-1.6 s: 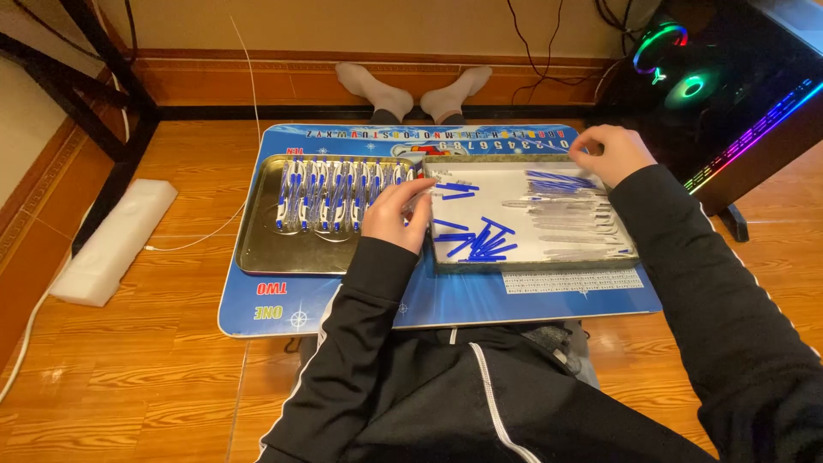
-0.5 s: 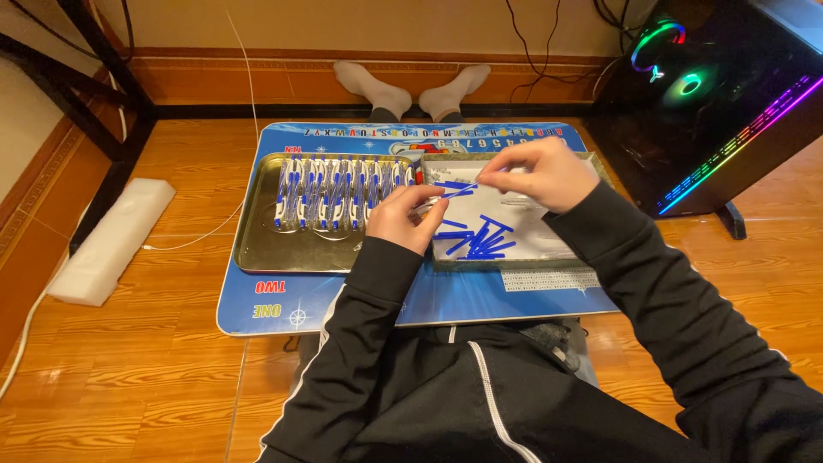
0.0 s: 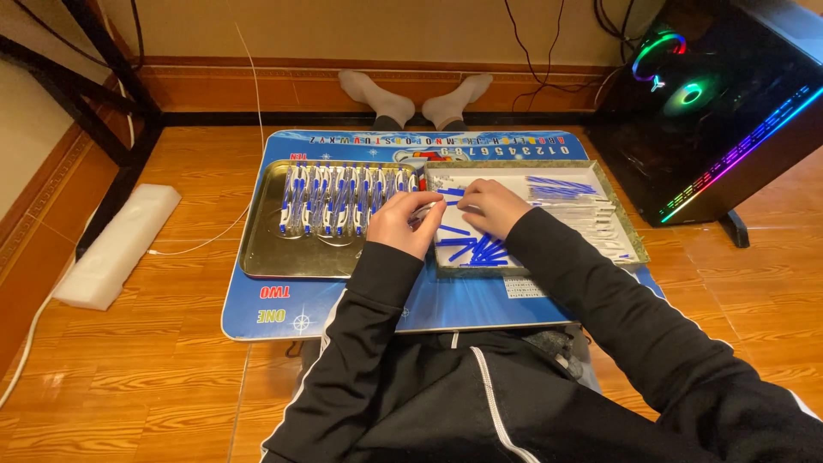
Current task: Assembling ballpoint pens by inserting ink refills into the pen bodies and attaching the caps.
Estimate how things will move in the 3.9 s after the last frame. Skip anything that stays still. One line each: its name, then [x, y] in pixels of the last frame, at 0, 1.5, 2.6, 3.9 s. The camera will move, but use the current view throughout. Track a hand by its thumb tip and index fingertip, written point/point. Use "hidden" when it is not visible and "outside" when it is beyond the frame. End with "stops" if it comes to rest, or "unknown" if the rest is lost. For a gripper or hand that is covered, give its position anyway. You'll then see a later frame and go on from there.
clear pen body with white clip: [422, 210] [420, 216] [416, 188] hidden
blue plastic pen cap: [453, 203] [453, 195] [423, 170] hidden
left hand: [445, 208]/[442, 199] [443, 211]/[444, 199] [421, 186]/[419, 173] [280, 186]/[273, 182]
right hand: [465, 219]/[462, 208] [467, 192]/[466, 168] [494, 218]/[498, 175] [510, 223]/[508, 196]

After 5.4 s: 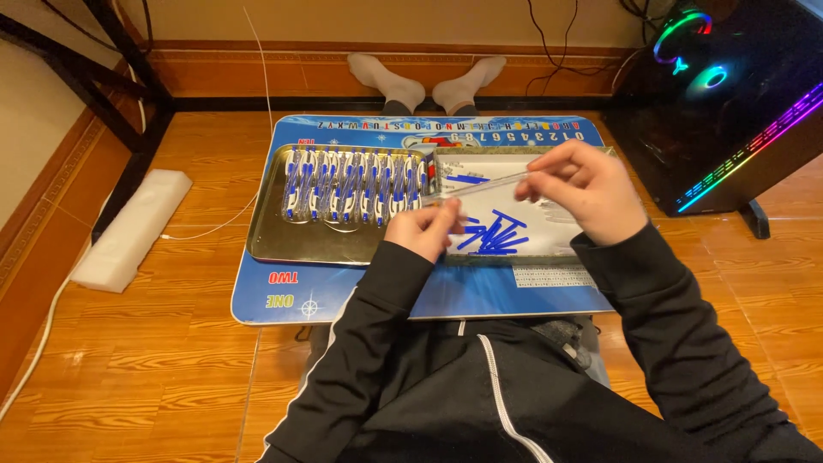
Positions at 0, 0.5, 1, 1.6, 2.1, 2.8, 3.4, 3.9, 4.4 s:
clear pen body with white clip: [481, 186] [413, 199] [421, 210] [422, 212] [423, 214] [380, 177] [398, 185] stops
left hand: [460, 204]/[466, 230] [399, 176]/[414, 183] [410, 182]/[422, 190] [412, 184]/[424, 194] [413, 185]/[425, 195] [385, 176]/[393, 177] [403, 193]/[407, 188] [405, 196]/[407, 191] [408, 196]/[410, 195]
right hand: [532, 182]/[530, 166] [472, 232]/[471, 211] [451, 243]/[450, 226] [458, 252]/[453, 248] [451, 243]/[456, 237] [488, 165]/[483, 161] [458, 164]/[456, 165] [444, 167]/[449, 169] [444, 168]/[446, 166]

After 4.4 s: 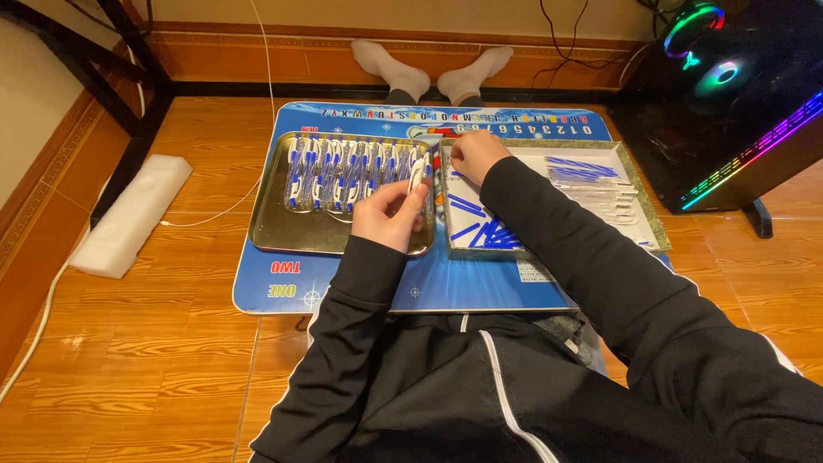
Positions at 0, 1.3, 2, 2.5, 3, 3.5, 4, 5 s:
clear pen body with white clip: [415, 181] [429, 212] [419, 211] [412, 201] [412, 204] [419, 208] [436, 222] [442, 224]
thin blue ink refill: hidden hidden hidden hidden hidden [549, 159] [501, 190] [496, 196]
left hand: [422, 191]/[424, 190] [446, 207]/[451, 200] [442, 203]/[447, 195] [430, 193]/[438, 179] [432, 195]/[439, 185] [440, 203]/[444, 191] [462, 216]/[465, 211] [467, 218]/[467, 209]
right hand: [455, 162]/[457, 161] [463, 199]/[459, 193] [517, 182]/[513, 170] [586, 180]/[587, 173] [589, 163]/[588, 161] [568, 160]/[565, 150] [525, 187]/[519, 180] [492, 205]/[480, 175]

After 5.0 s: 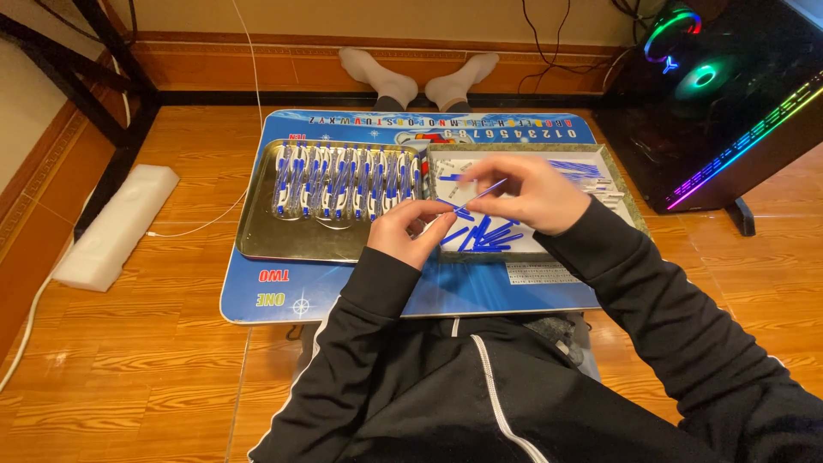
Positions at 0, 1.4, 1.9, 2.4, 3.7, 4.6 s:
clear pen body with white clip: [426, 225] [412, 214] [420, 221] [423, 221] [421, 216] [313, 147]
blue plastic pen cap: hidden [448, 201] [462, 191] [466, 189] [446, 201] [318, 126]
left hand: [450, 219]/[451, 211] [430, 207]/[432, 200] [442, 219]/[444, 210] [447, 216]/[448, 208] [443, 210]/[443, 203] [317, 154]/[309, 139]
right hand: [474, 206]/[462, 177] [451, 208]/[447, 201] [456, 211]/[446, 194] [457, 211]/[451, 190] [453, 201]/[453, 204] [495, 190]/[483, 191]

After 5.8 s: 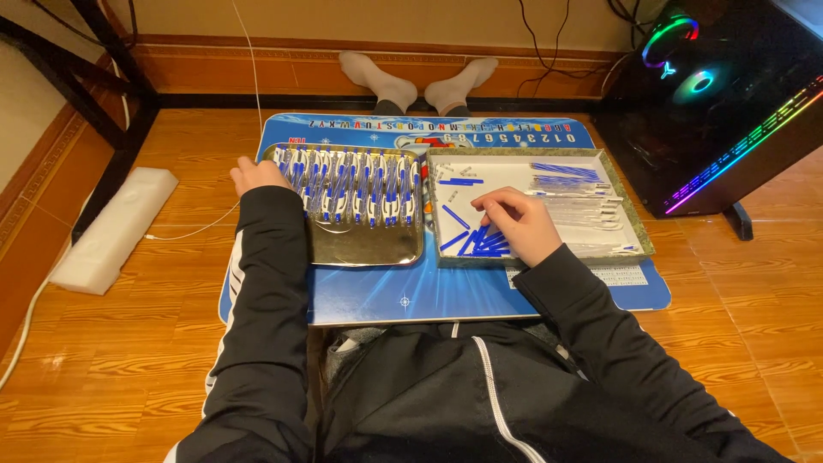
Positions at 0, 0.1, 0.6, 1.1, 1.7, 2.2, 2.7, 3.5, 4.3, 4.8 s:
clear pen body with white clip: hidden hidden hidden hidden [517, 171] [389, 189] [388, 202] [332, 180] [363, 178] [401, 191]
left hand: [281, 182]/[268, 174] [282, 181]/[269, 174] [285, 174]/[272, 174] [286, 172]/[274, 177] [446, 198]/[441, 178] [393, 187]/[391, 175] [384, 190]/[386, 182] [329, 184]/[348, 186] [363, 185]/[377, 184] [405, 204]/[408, 175]
right hand: [488, 202]/[476, 207] [488, 203]/[476, 207] [490, 203]/[479, 205] [555, 245]/[554, 234] [537, 180]/[539, 161] [459, 231]/[452, 219] [443, 258]/[445, 251] [450, 184]/[448, 177] [449, 169]/[447, 167] [466, 150]/[456, 140]

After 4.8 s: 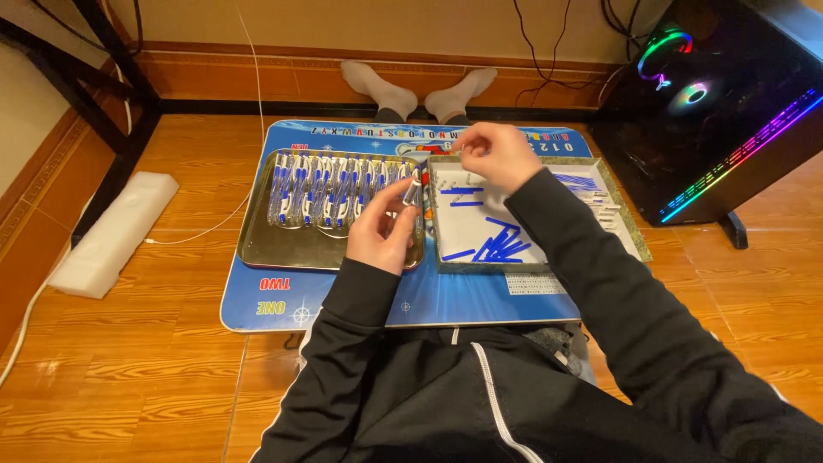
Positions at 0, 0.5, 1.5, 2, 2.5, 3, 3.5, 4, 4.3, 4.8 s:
clear pen body with white clip: [406, 199] [416, 214] [419, 218] [414, 216] [415, 213] [403, 220] [417, 228] [426, 231] [414, 228] [413, 229]
thin blue ink refill: hidden hidden hidden hidden hidden [510, 188] [469, 206] [469, 211] hidden hidden
small metal spring: [451, 152] [437, 201] hidden hidden hidden hidden hidden hidden hidden hidden
left hand: [410, 212]/[413, 183] [430, 213]/[431, 201] [431, 216]/[431, 202] [426, 215]/[427, 200] [427, 214]/[429, 199] [421, 212]/[424, 201] [437, 223]/[439, 216] [448, 225]/[445, 217] [437, 220]/[433, 213] [437, 222]/[433, 215]
right hand: [468, 159]/[459, 149] [446, 199]/[439, 193] [438, 204]/[433, 194] [521, 166]/[524, 169] [564, 176]/[563, 172] [507, 194]/[502, 193] [498, 202]/[490, 200] [476, 218]/[445, 168] [461, 185]/[452, 173] [434, 191]/[436, 185]

